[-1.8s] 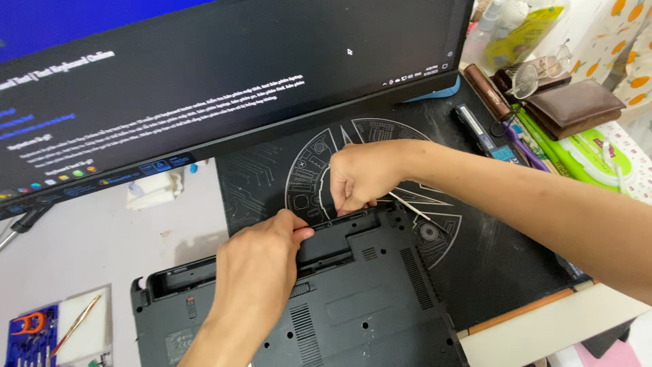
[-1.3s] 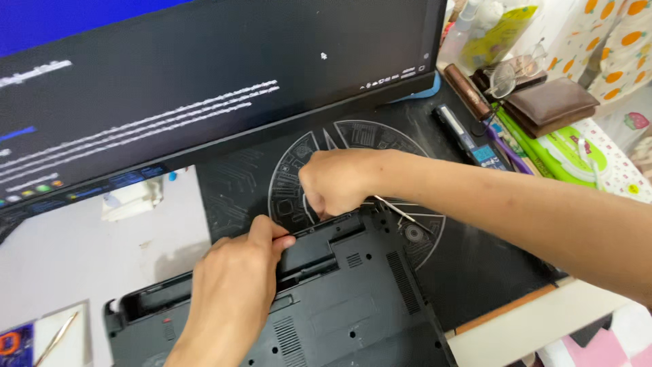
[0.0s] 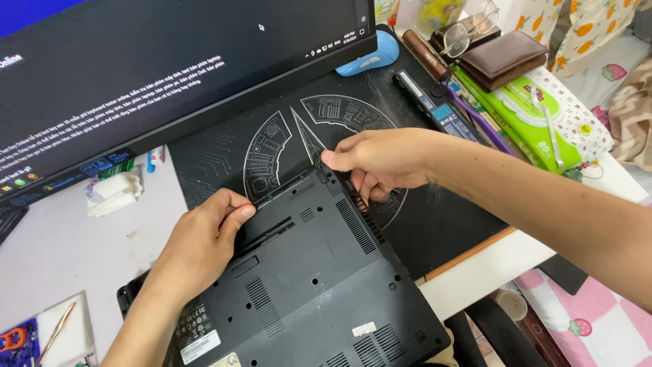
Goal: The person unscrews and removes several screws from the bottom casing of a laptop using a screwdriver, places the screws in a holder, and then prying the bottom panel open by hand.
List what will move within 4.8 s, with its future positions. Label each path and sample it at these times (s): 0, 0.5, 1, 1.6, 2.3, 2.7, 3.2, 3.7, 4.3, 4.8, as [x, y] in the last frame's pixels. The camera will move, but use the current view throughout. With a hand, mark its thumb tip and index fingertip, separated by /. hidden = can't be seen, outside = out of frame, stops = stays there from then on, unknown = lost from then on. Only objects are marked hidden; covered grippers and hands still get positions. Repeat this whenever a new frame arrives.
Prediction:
black laptop: [290, 291] [286, 295] [266, 303] [265, 300] [266, 292] [280, 289] [272, 287] [267, 317] outside [247, 339]
left hand: [245, 214]/[249, 219] [246, 213]/[248, 215] [234, 221]/[238, 221] [233, 224]/[234, 223] [229, 207]/[234, 207] [230, 207]/[234, 210] [237, 207]/[239, 207] [235, 218]/[235, 217] outside outside
right hand: [329, 157]/[337, 179] [329, 155]/[344, 186] [350, 179]/[351, 182] [342, 179]/[332, 178] [370, 202]/[360, 207] [377, 193]/[361, 210] [384, 205]/[364, 216] [375, 341]/[364, 318] outside [395, 287]/[388, 272]

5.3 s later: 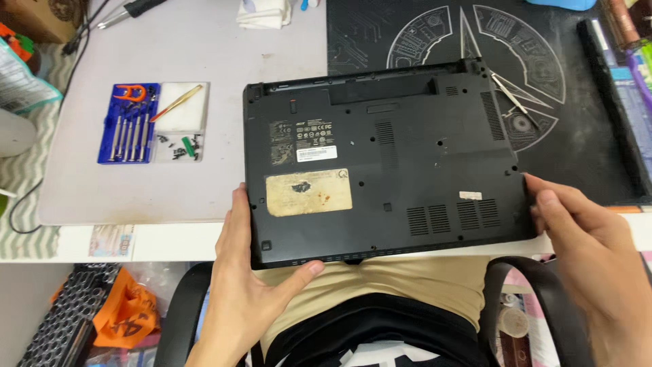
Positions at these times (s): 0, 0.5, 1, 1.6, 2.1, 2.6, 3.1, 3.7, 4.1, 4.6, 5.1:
black laptop: [385, 163] [388, 164] [390, 162] [389, 148] [278, 195] [260, 192] [324, 194] [342, 178] [350, 167] [349, 163] [332, 166]
thin black plastic drive bezel strip: hidden hidden hidden [179, 136] [177, 134] [194, 134] [155, 169] [226, 147] [231, 141] [197, 65] [207, 63]
left hand: [318, 267]/[236, 190] [307, 260]/[239, 172] [299, 260]/[230, 176] [269, 281]/[194, 181] [231, 279]/[189, 191] [147, 217]/[164, 188] [224, 213]/[240, 198] [230, 213]/[241, 198] [239, 204]/[249, 198] [243, 207]/[252, 199] [239, 212]/[241, 186]
right hand: [544, 194]/[527, 179] [543, 208]/[525, 190] [543, 207]/[532, 183] [509, 183]/[524, 172] [199, 202]/[212, 179] [170, 169]/[221, 174] [133, 191]/[183, 167] [198, 131]/[197, 129] [208, 149]/[207, 141] [163, 70]/[167, 64] [246, 206]/[263, 204]

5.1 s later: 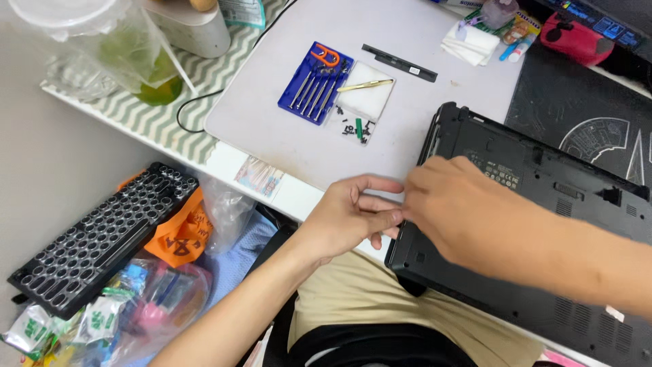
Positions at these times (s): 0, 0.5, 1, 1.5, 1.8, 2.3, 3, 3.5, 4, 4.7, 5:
black laptop: [540, 229] [530, 247] [520, 245] [512, 245] [513, 248] [539, 232] [583, 239] [588, 243] [600, 256] [612, 264] [587, 255]
left hand: [401, 217]/[402, 192] [398, 227]/[397, 205] [394, 223]/[398, 220] [397, 216]/[401, 209] [396, 217]/[398, 211] [392, 256]/[407, 237] [422, 288]/[411, 242] [406, 256]/[409, 226] [421, 272]/[408, 228] [506, 312]/[546, 272] [517, 316]/[555, 272]
right hand: [413, 217]/[426, 222] [384, 198]/[421, 217] [379, 197]/[419, 214] [386, 218]/[414, 236] [388, 204]/[421, 233] [386, 170]/[429, 188] [385, 172]/[420, 190] [504, 308]/[531, 299] [540, 334]/[559, 324] outside/[565, 361] [550, 327]/[490, 315]

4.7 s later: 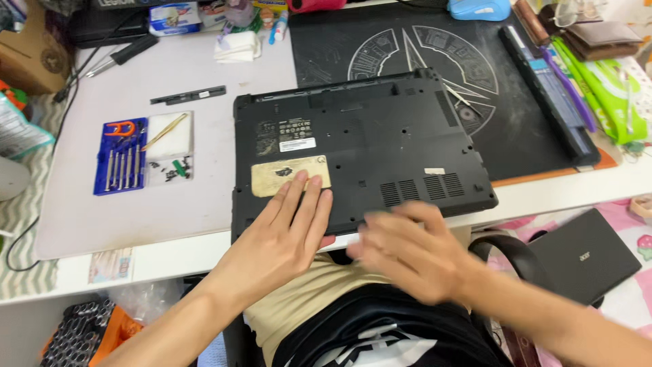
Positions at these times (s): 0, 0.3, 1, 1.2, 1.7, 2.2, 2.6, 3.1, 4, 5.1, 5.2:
black laptop: [354, 156] [361, 157] [373, 154] [374, 153] [384, 147] [381, 148] [385, 144] [390, 144] [368, 150] stops
left hand: [334, 239]/[329, 192] [341, 237]/[332, 188] [342, 229]/[335, 181] [340, 228]/[335, 179] [335, 210]/[335, 163] [336, 210]/[336, 164] [331, 205]/[333, 158] [333, 211]/[335, 164] [388, 240]/[393, 188] [401, 213]/[414, 164] [398, 211]/[413, 164]
right hand: [363, 255]/[358, 250] [378, 225]/[351, 245] [382, 221]/[350, 243] [382, 218]/[354, 237] [449, 195]/[449, 223] [436, 200]/[428, 206] [468, 190]/[411, 198] [462, 190]/[450, 217] [440, 206]/[417, 226] [411, 210]/[392, 206] [405, 208]/[383, 217]

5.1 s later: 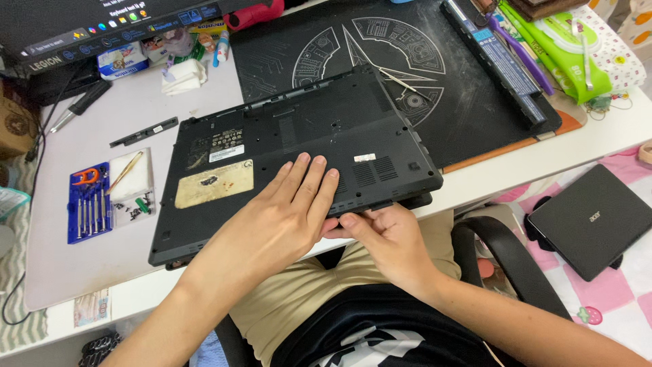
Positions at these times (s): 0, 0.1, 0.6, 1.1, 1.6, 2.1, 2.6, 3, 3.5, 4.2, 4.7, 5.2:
black laptop: [293, 163] [293, 162] [292, 164] [292, 158] [286, 158] [279, 152] [276, 159] [277, 159] [279, 154] [258, 147] stops
left hand: [334, 223]/[335, 173] [329, 222]/[333, 173] [317, 217]/[336, 179] [312, 206]/[330, 164] [324, 205]/[326, 157] [318, 195]/[319, 148] [318, 199]/[319, 152] [304, 200]/[321, 163] [315, 197]/[320, 154] [288, 144]/[257, 153] [282, 139]/[265, 134] [287, 143]/[270, 139]
right hand: [344, 218]/[329, 215] [342, 216]/[325, 226] [343, 220]/[355, 252] [338, 209]/[318, 216] [371, 200]/[340, 201] [367, 181]/[357, 200] [338, 196]/[371, 231] [340, 205]/[344, 220] [335, 196]/[341, 223] [392, 153]/[380, 155] [399, 133]/[393, 120] [375, 132]/[398, 122]

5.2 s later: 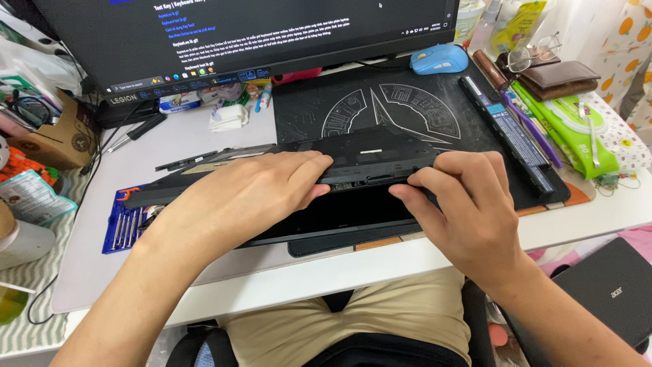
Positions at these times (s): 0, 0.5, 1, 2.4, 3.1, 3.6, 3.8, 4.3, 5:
left hand: [321, 187]/[307, 181] [326, 187]/[304, 187] [332, 183]/[303, 188] [340, 187]/[311, 190] [335, 187]/[308, 185] [298, 197]/[296, 150] [266, 219]/[256, 206] [281, 220]/[265, 202] [280, 233]/[266, 204]
right hand: [396, 185]/[415, 179] [407, 191]/[401, 201] [403, 174]/[421, 195] [416, 171]/[427, 208] [352, 175]/[357, 167] [351, 184]/[335, 158] [360, 179]/[342, 162] [388, 160]/[339, 154] [388, 159]/[341, 152]

